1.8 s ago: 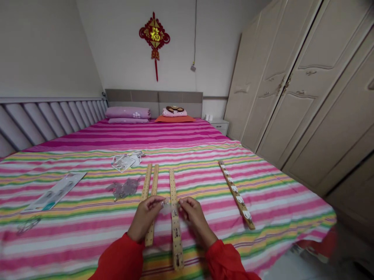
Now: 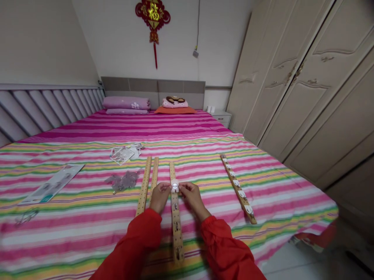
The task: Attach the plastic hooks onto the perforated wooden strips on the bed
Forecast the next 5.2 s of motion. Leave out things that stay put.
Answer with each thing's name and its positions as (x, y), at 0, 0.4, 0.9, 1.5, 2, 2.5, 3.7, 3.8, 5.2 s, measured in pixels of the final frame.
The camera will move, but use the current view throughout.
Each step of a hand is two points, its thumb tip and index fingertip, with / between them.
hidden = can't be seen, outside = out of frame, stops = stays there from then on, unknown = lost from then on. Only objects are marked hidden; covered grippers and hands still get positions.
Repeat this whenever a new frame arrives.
clear plastic adhesive hook: hidden hidden hidden hidden hidden hidden hidden (114, 192) (168, 205)
left hand: (174, 185)/(171, 185) (172, 188)/(172, 188) (172, 189)/(171, 189) (172, 191)/(175, 186) (172, 191)/(174, 185) (174, 190)/(175, 188) (117, 193)/(117, 196) (116, 194)/(115, 197) (166, 209)/(165, 217)
right hand: (178, 186)/(178, 186) (177, 189)/(176, 188) (177, 189)/(176, 189) (177, 191)/(172, 186) (177, 191)/(172, 183) (178, 188)/(173, 191) (180, 191)/(179, 200) (180, 191)/(179, 200) (172, 201)/(170, 198)

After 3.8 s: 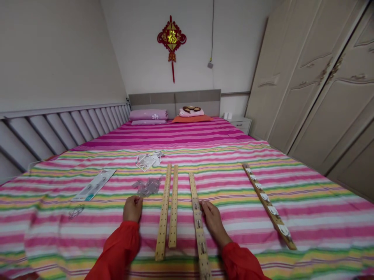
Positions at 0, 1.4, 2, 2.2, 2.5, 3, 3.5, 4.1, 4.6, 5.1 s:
clear plastic adhesive hook: (140, 196) (192, 214) (195, 208) (196, 209) (196, 208) (197, 192) (194, 192) stops
left hand: (142, 198)/(141, 201) (190, 217)/(189, 225) (188, 201)/(190, 198) (192, 205)/(195, 202) (193, 206)/(195, 204) (196, 196)/(193, 197) (194, 189)/(192, 190) (193, 191)/(192, 190) (193, 191)/(192, 187) (192, 192)/(195, 188)
right hand: (202, 201)/(200, 209) (195, 209)/(193, 206) (200, 207)/(200, 206) (198, 208)/(198, 206) (197, 204)/(197, 203) (202, 187)/(201, 189) (197, 189)/(198, 189) (197, 191)/(198, 191) (197, 191)/(197, 188) (197, 192)/(191, 186)

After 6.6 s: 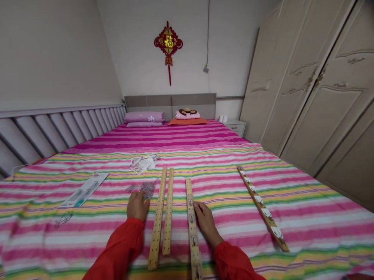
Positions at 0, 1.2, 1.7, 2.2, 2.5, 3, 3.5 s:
clear plastic adhesive hook: hidden (137, 195) (148, 197) (148, 202) (163, 201) (181, 200) (186, 211)
left hand: (146, 198)/(145, 193) (136, 196)/(135, 196) (145, 203)/(144, 200) (141, 201)/(141, 199) (140, 205)/(144, 197) (166, 199)/(168, 202) (186, 205)/(184, 207)
right hand: (194, 203)/(190, 204) (196, 201)/(194, 203) (158, 200)/(155, 196) (156, 206)/(153, 209) (169, 198)/(171, 200) (187, 203)/(187, 206) (192, 219)/(187, 217)

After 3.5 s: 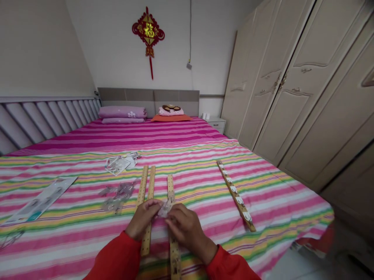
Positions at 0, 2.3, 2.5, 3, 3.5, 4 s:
clear plastic adhesive hook: (165, 209) (170, 181) (170, 181) (170, 182) stops
right hand: (171, 216)/(166, 216) (173, 184)/(175, 186) (173, 184)/(174, 185) (171, 184)/(169, 180) (186, 209)/(185, 205) (196, 266)/(189, 264)

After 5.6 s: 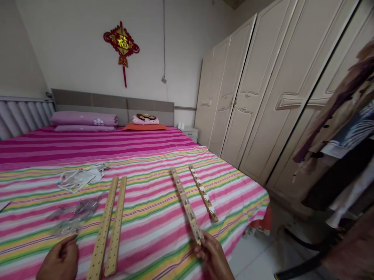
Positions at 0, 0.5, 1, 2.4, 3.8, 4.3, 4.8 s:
perforated wooden strip with clear hooks: (186, 204) (196, 195) stops
shorter perforated wooden strip: (117, 222) (117, 222) (117, 222) (141, 224) (136, 220) stops
clear plastic adhesive hook: hidden hidden (71, 236) (72, 245) (125, 261) (131, 255) (136, 251)
left hand: (74, 241)/(74, 240) (75, 241)/(74, 238) (73, 244)/(75, 238) (80, 236)/(74, 239) (121, 257)/(128, 259) (129, 269)/(139, 267) (132, 247)/(133, 244)
right hand: (200, 238)/(196, 232) (208, 224)/(207, 221) (196, 238)/(194, 238) (145, 258)/(143, 269) (133, 245)/(133, 257) (135, 250)/(138, 257) (141, 239)/(141, 243)

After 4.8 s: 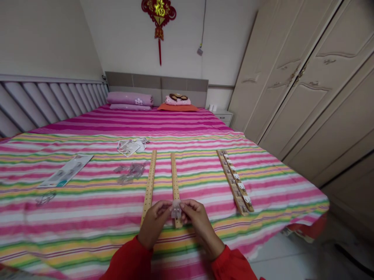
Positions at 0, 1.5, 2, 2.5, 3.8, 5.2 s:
clear plastic adhesive hook: hidden hidden hidden hidden (126, 182) (180, 215)
left hand: (174, 206)/(173, 204) (177, 205)/(174, 210) (179, 201)/(175, 212) (178, 198)/(176, 209) (123, 187)/(126, 181) (179, 212)/(180, 212)
right hand: (181, 202)/(179, 205) (181, 206)/(181, 210) (180, 209)/(179, 221) (179, 207)/(178, 217) (186, 208)/(181, 219) (183, 206)/(180, 209)

